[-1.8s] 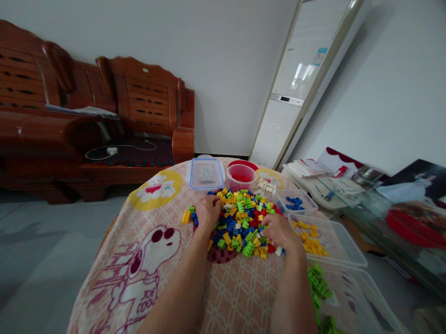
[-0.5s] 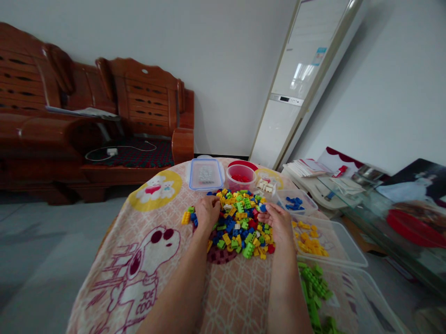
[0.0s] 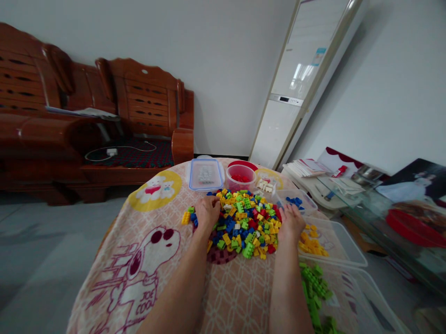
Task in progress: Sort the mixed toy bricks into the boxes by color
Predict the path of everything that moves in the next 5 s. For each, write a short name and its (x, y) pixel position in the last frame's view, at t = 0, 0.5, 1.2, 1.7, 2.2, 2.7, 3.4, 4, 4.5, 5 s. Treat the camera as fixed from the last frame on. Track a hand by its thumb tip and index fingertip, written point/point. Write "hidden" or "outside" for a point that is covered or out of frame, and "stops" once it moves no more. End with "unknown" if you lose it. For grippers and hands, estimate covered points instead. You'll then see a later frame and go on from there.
small blue toy brick: hidden hidden (208, 295) (208, 295) (208, 295) (208, 295) (219, 259) (288, 208) hidden hidden
right hand: (286, 205)/(291, 202) (252, 228)/(256, 232) (251, 231)/(256, 236) (272, 204)/(275, 207) (273, 203)/(272, 202) (216, 281)/(212, 273) (219, 267)/(217, 267) (284, 208)/(288, 205) (275, 203)/(275, 201) (250, 216)/(249, 218)

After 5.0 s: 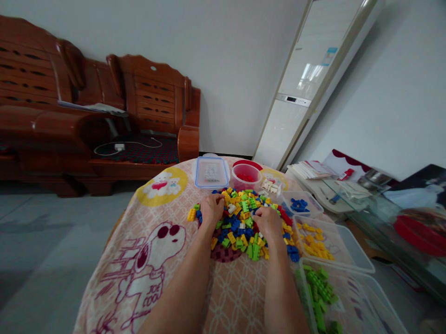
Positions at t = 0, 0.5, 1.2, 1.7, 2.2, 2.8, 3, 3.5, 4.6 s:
right hand: (255, 215)/(254, 218) (265, 207)/(266, 210) (274, 204)/(271, 203) (256, 215)/(254, 210) (256, 214)/(255, 214) (254, 213)/(255, 215) (263, 206)/(265, 206) (291, 206)/(297, 206) (251, 231)/(254, 234)

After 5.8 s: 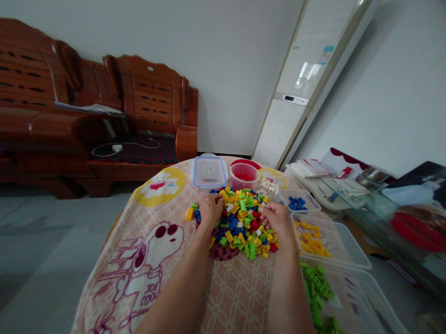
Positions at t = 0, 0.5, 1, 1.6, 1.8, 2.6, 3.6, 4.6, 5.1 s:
right hand: (260, 209)/(259, 211) (251, 221)/(245, 218) (244, 224)/(237, 225) (249, 231)/(239, 230) (248, 230)/(243, 231) (285, 203)/(288, 201) (246, 220)/(243, 217) (240, 227)/(236, 223) (243, 227)/(243, 230)

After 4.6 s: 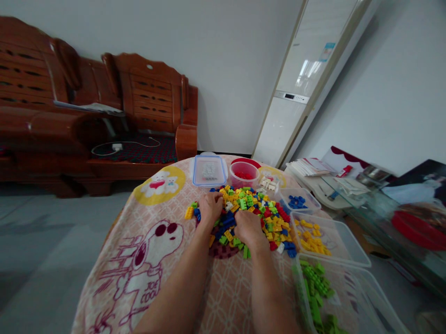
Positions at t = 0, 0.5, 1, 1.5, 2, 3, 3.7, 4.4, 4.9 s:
small blue toy brick: hidden (240, 225) (274, 202) hidden hidden hidden hidden hidden hidden
right hand: (239, 225)/(236, 222) (243, 226)/(242, 229) (277, 201)/(277, 205) (281, 199)/(282, 200) (249, 231)/(247, 232) (242, 229)/(242, 229) (286, 201)/(290, 201) (231, 226)/(227, 222) (237, 229)/(233, 225)

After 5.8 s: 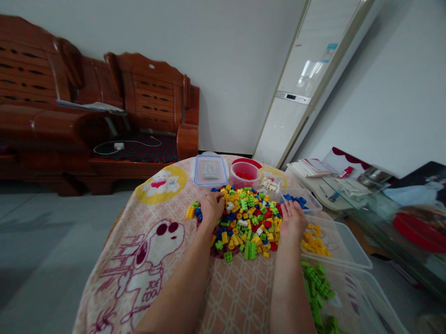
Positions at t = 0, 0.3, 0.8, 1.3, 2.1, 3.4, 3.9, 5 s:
blue toy brick: hidden hidden hidden (234, 219) (283, 201) hidden hidden hidden
right hand: (289, 203)/(292, 203) (280, 199)/(281, 197) (229, 217)/(228, 213) (238, 224)/(233, 219) (278, 201)/(283, 197) (235, 222)/(232, 221) (272, 201)/(276, 200) (234, 232)/(230, 229)

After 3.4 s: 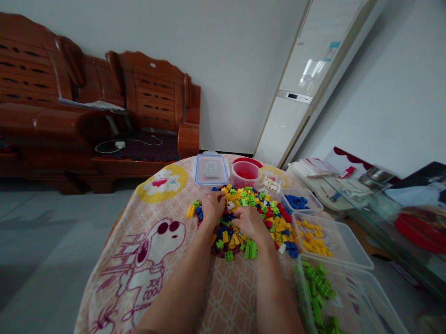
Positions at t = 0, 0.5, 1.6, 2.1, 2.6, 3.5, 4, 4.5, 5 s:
small blue toy brick: hidden hidden hidden (236, 215) (285, 203) hidden hidden hidden hidden
right hand: (235, 221)/(233, 220) (273, 201)/(277, 199) (235, 232)/(231, 229) (235, 218)/(237, 219) (283, 203)/(287, 205) (292, 204)/(301, 198) (292, 202)/(300, 197) (228, 224)/(223, 225) (226, 229)/(224, 229)

